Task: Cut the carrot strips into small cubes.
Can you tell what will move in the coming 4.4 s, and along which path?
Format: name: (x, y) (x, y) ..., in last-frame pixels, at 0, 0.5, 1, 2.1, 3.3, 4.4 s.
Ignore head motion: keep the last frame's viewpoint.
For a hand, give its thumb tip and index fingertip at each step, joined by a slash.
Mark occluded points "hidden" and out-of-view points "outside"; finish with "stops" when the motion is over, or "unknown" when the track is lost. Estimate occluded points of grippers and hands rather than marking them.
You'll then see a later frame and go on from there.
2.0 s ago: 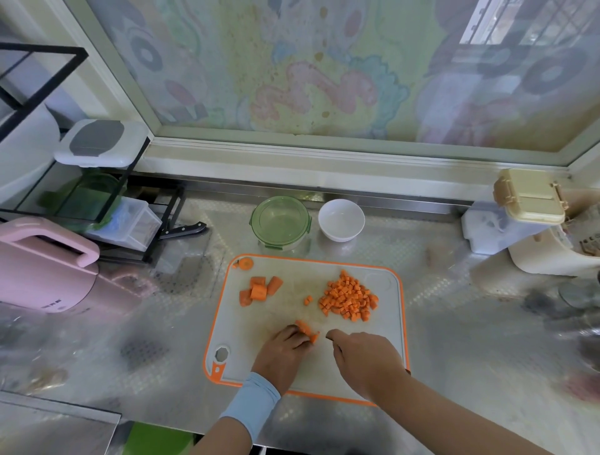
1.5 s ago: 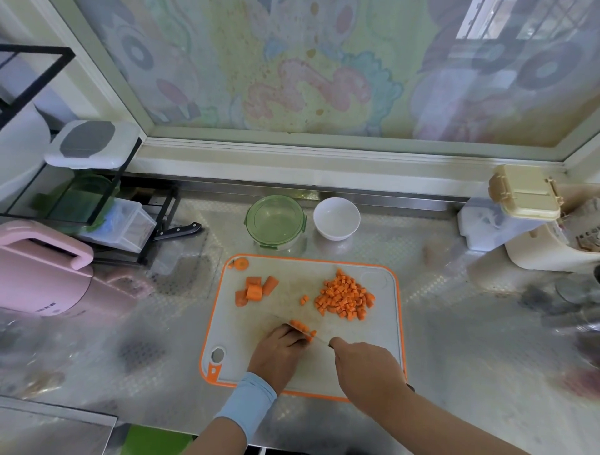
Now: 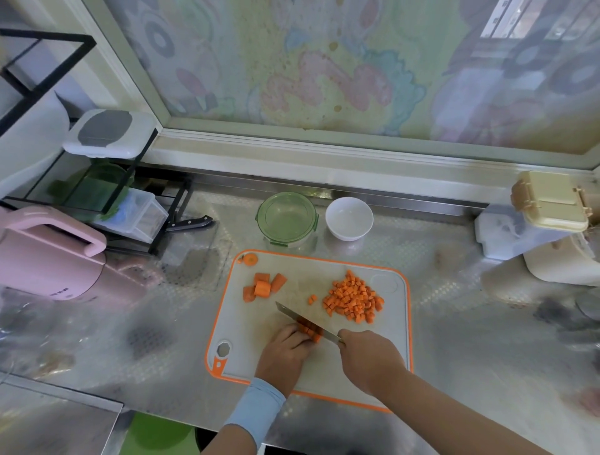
left hand: (305, 355)/(313, 342) (309, 345)/(315, 340) (303, 344)/(312, 341) (303, 349)/(309, 338) (295, 344)/(298, 341) (293, 338)/(297, 337)
right hand: (342, 337)/(342, 344) (351, 351)/(348, 354) (350, 357)/(345, 357) (346, 355)/(345, 361) (341, 350)/(339, 358) (335, 346)/(337, 355)

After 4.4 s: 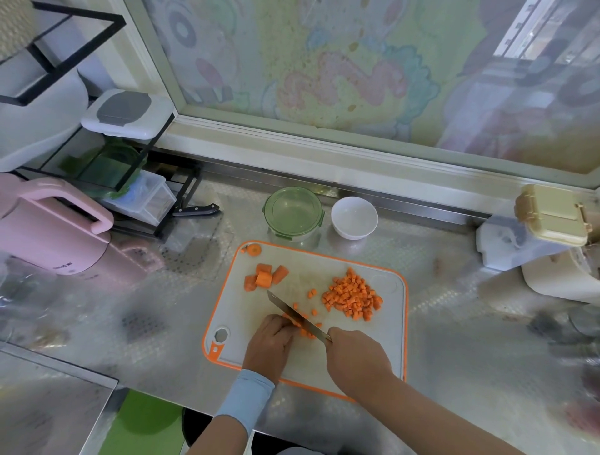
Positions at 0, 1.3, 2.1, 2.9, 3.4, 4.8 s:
kitchen knife with black handle: (307, 325) (323, 315) (334, 309) (350, 285) (344, 288) (342, 302)
left hand: (292, 329)/(295, 329) (294, 325)/(299, 328) (269, 307)/(273, 296) (308, 289)/(324, 284) (281, 260)/(293, 255) (324, 287)/(326, 282)
right hand: (333, 339)/(334, 348) (342, 325)/(346, 339) (353, 324)/(356, 340) (361, 304)/(366, 325) (360, 301)/(362, 313) (378, 346)/(374, 332)

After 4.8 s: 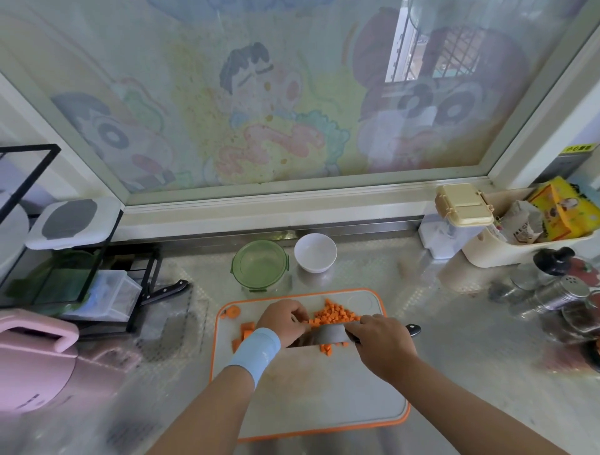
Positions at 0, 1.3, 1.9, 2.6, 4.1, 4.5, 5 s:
kitchen knife with black handle: (328, 334) (307, 337) (310, 339) (296, 347) (292, 372) (282, 368) (288, 374)
oblong carrot piece: hidden hidden (266, 325) (278, 376) (273, 372) stops
left hand: (307, 326)/(308, 321) (267, 328)/(274, 327) (263, 335)/(270, 323) (272, 380)/(279, 375) (276, 385)/(281, 378) stops
right hand: (371, 363)/(364, 352) (326, 347)/(335, 361) (329, 351)/(333, 368) (319, 351)/(328, 366) (324, 371)/(307, 369) (316, 371)/(310, 372) (316, 374)/(313, 377)

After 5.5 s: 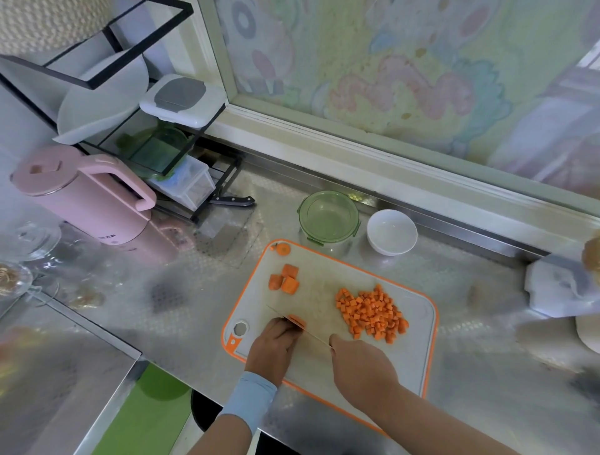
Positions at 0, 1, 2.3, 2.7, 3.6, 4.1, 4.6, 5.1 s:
kitchen knife with black handle: (313, 335) (307, 333) (310, 327) (306, 331) (317, 310) (329, 306) (329, 306) (329, 317)
oblong carrot piece: (295, 322) (295, 323) (298, 323) (305, 324) (304, 325) (307, 326) (305, 324) (291, 328)
left hand: (293, 335)/(300, 331) (292, 337)/(299, 331) (292, 337)/(298, 336) (293, 334)/(298, 335) (291, 326)/(293, 326) (308, 317)/(311, 316) (306, 308)/(312, 307) (278, 327)/(283, 330)
right hand: (345, 353)/(338, 354) (332, 348)/(332, 352) (331, 337)/(334, 352) (328, 344)/(331, 357) (337, 322)/(340, 329) (350, 321)/(352, 332) (349, 323)/(349, 337) (346, 334)/(345, 348)

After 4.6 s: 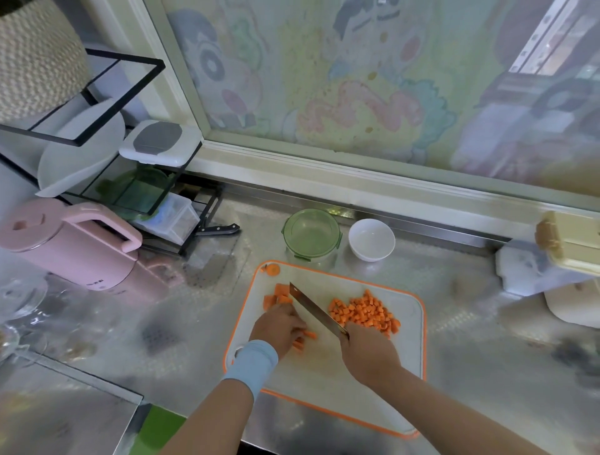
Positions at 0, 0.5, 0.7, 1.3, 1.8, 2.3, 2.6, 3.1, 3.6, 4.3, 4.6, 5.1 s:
kitchen knife with black handle: (323, 317) (325, 328) (322, 331) (324, 344) (314, 347) (311, 347) (313, 347) (314, 357) (308, 348) (313, 361) (307, 356) (307, 356)
oblong carrot piece: (304, 339) (291, 344) (291, 348) (297, 348) stops
left hand: (302, 323)/(308, 321) (277, 346)/(283, 348) (280, 355)/(283, 357) (294, 353)/(297, 347) (290, 355)/(298, 352) (300, 357)/(300, 360) stops
right hand: (344, 330)/(346, 344) (344, 342)/(344, 355) (340, 345)/(340, 358) (344, 360)/(346, 378) (334, 359)/(338, 374) (331, 357)/(335, 370) (331, 357)/(335, 368) (343, 377)/(340, 380) (333, 363)/(333, 369) (342, 381)/(340, 386) (332, 374)/(329, 377) (324, 365)/(331, 377)

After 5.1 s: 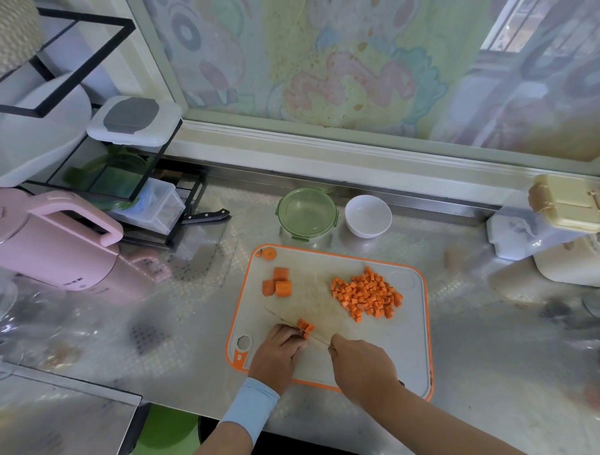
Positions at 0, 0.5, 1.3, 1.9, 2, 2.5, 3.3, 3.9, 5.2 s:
kitchen knife with black handle: (314, 337) (312, 337) (309, 334) (308, 335) (308, 335) (312, 341) (333, 311) (337, 328) (313, 308)
thick carrot chunk: (283, 288) (283, 288) (283, 288) (283, 288) (283, 288) (283, 288) (283, 288) (297, 280) (291, 319)
left hand: (305, 340)/(305, 342) (303, 343)/(304, 343) (303, 343)/(306, 343) (300, 345)/(303, 343) (302, 347)/(304, 344) (300, 347)/(302, 344) (309, 327)/(315, 327) (276, 283)/(291, 270) (290, 321)/(294, 313)
right hand: (333, 344)/(340, 355) (339, 349)/(340, 357) (334, 346)/(336, 352) (332, 344)/(335, 351) (333, 346)/(335, 352) (339, 353)/(340, 361) (355, 321)/(360, 336) (358, 336)/(366, 354) (335, 314)/(335, 325)

